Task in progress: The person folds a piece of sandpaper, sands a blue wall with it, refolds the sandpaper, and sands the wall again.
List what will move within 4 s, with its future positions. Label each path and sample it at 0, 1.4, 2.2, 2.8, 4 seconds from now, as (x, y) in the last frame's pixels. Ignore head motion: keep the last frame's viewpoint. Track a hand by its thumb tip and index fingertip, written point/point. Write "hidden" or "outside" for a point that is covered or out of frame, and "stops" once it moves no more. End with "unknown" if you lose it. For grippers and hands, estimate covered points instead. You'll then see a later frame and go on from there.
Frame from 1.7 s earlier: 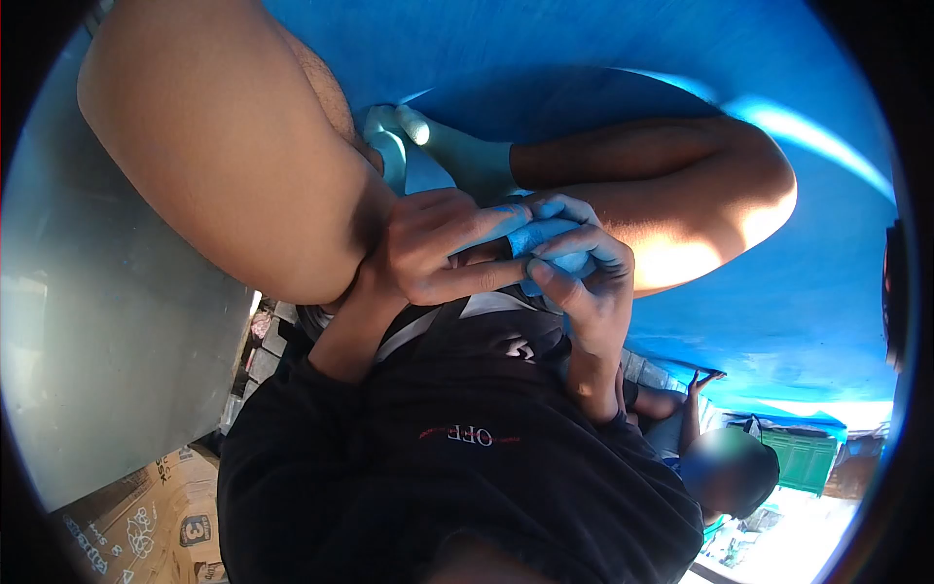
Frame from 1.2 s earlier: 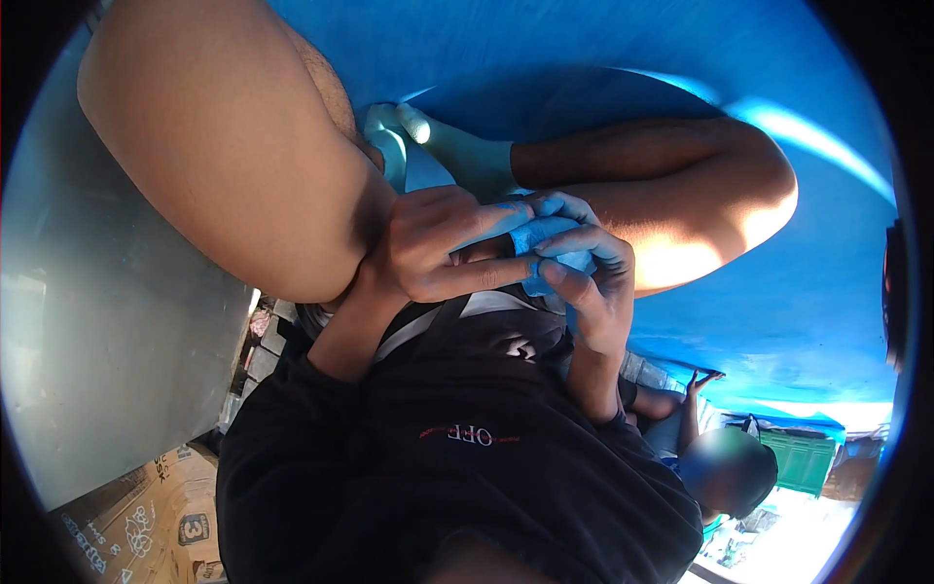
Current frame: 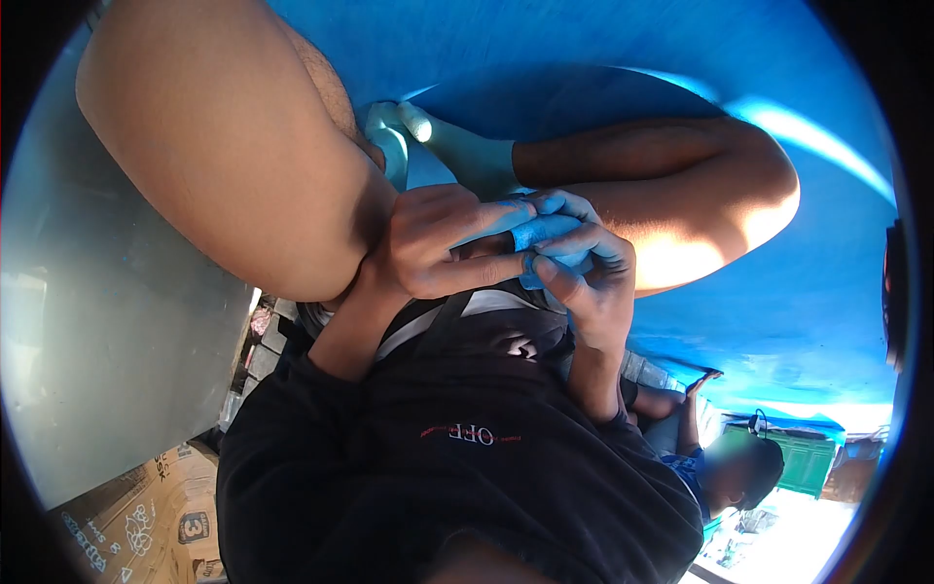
left hand: (516, 259)/(524, 214) (516, 253)/(519, 205) (506, 259)/(521, 243) (507, 260)/(518, 246) (513, 254)/(526, 251)

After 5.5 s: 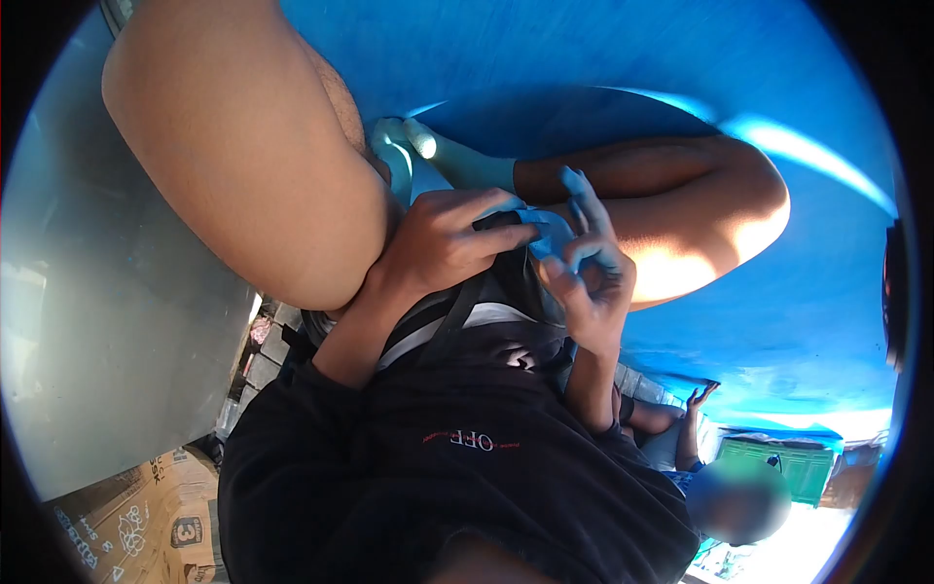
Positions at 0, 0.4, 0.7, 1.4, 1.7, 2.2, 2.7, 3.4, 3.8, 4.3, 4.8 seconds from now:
folded piece of blue-dusted sandpaper: (546, 234) (540, 225) (547, 219) (554, 200) (533, 215) hidden hidden hidden hidden hidden (863, 178)
left hand: (495, 236)/(532, 229) (494, 228)/(532, 221) (483, 222)/(522, 206) (514, 215)/(524, 194) (516, 222)/(502, 203) (547, 264)/(555, 206) (547, 281)/(554, 242) (545, 280)/(552, 239) (541, 272)/(547, 235) (542, 256)/(545, 232) (508, 241)/(500, 192)
right hand: (547, 261)/(564, 262) (545, 252)/(602, 187) (513, 276)/(565, 189) (527, 244)/(579, 175) (542, 247)/(553, 198) unknown

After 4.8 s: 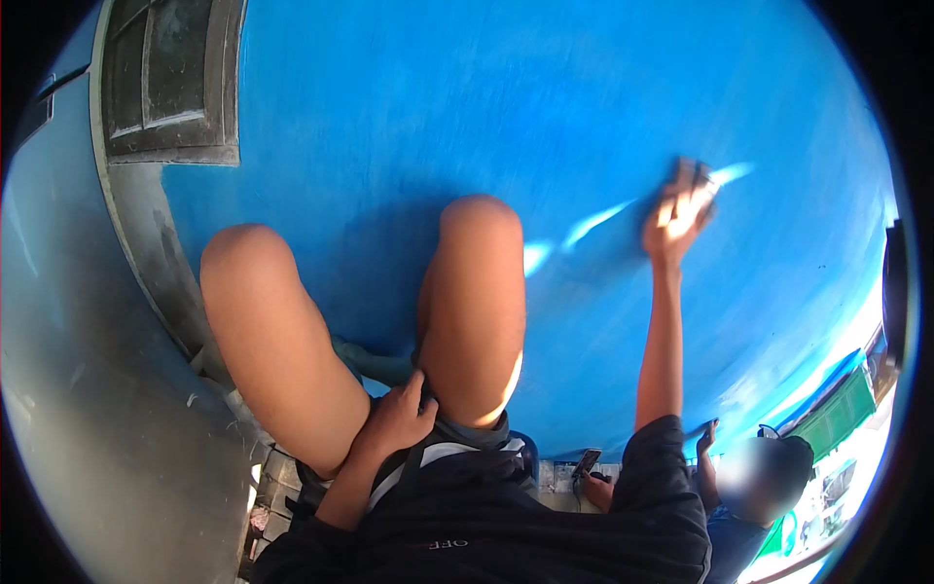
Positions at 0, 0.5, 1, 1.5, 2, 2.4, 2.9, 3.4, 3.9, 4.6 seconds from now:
folded piece of blue-dusted sandpaper: (690, 185) (647, 109) (634, 103) (610, 86) (538, 76) (503, 90) (580, 93) (606, 111) (529, 109) (575, 105)
right hand: (664, 185)/(677, 156) (625, 119)/(624, 84) (578, 109)/(579, 73) (542, 92)/(546, 55) (504, 92)/(511, 53) (481, 119)/(469, 81) (542, 108)/(549, 70) (558, 120)/(565, 83) (502, 135)/(490, 101) (533, 138)/(518, 102)

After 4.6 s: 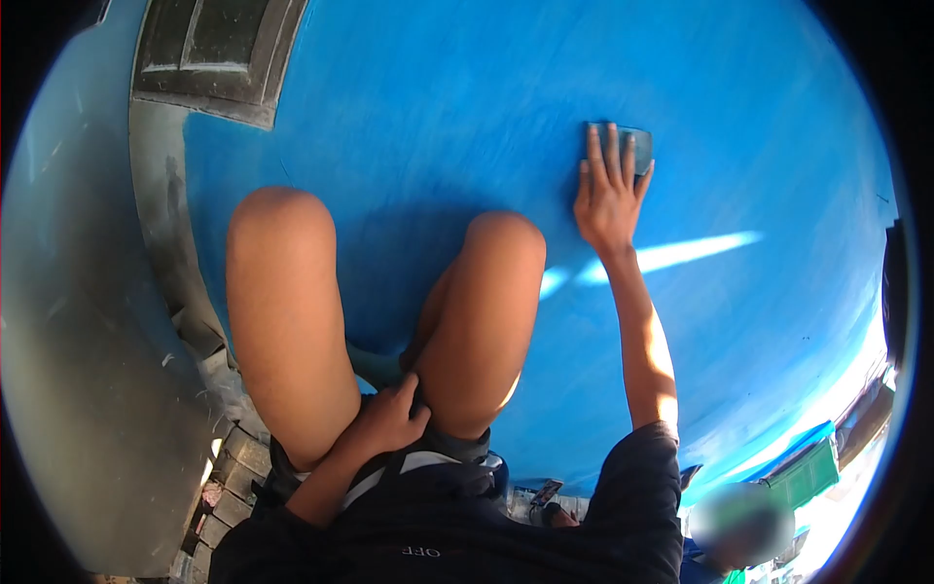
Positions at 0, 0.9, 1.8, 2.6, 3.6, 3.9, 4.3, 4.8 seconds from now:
folded piece of blue-dusted sandpaper: (620, 150) (624, 240) (671, 227) (627, 217) (597, 237) (574, 273) (600, 229) (614, 200)
right hand: (574, 173)/(569, 135) (594, 252)/(601, 221) (640, 225)/(656, 198) (587, 224)/(606, 192) (546, 245)/(574, 214) (523, 279)/(550, 250) (554, 233)/(576, 202) (565, 204)/(590, 172)

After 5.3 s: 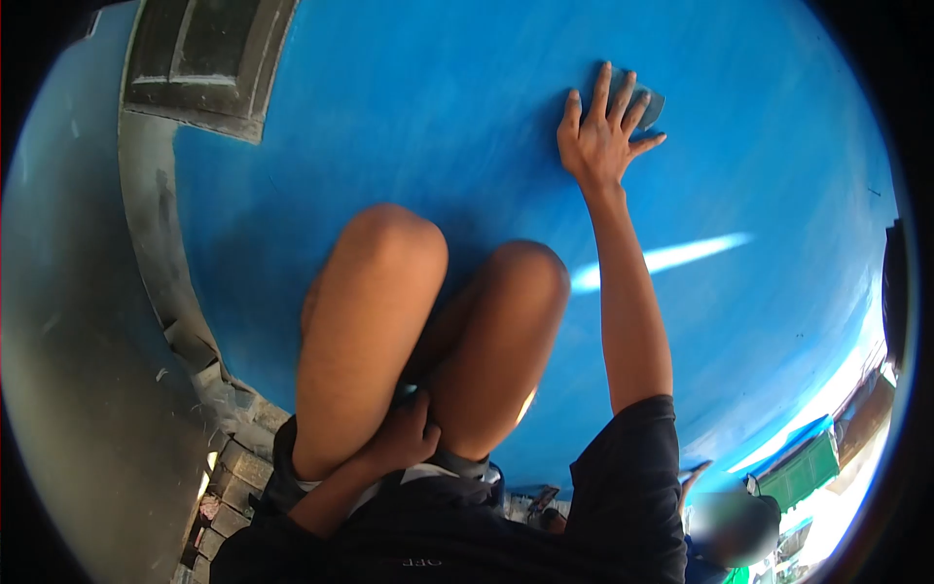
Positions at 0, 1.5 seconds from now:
folded piece of blue-dusted sandpaper: (632, 104) (600, 133)
left hand: (435, 427)/(424, 392) (459, 428)/(452, 401)
right hand: (575, 95)/(608, 64) (555, 143)/(578, 105)

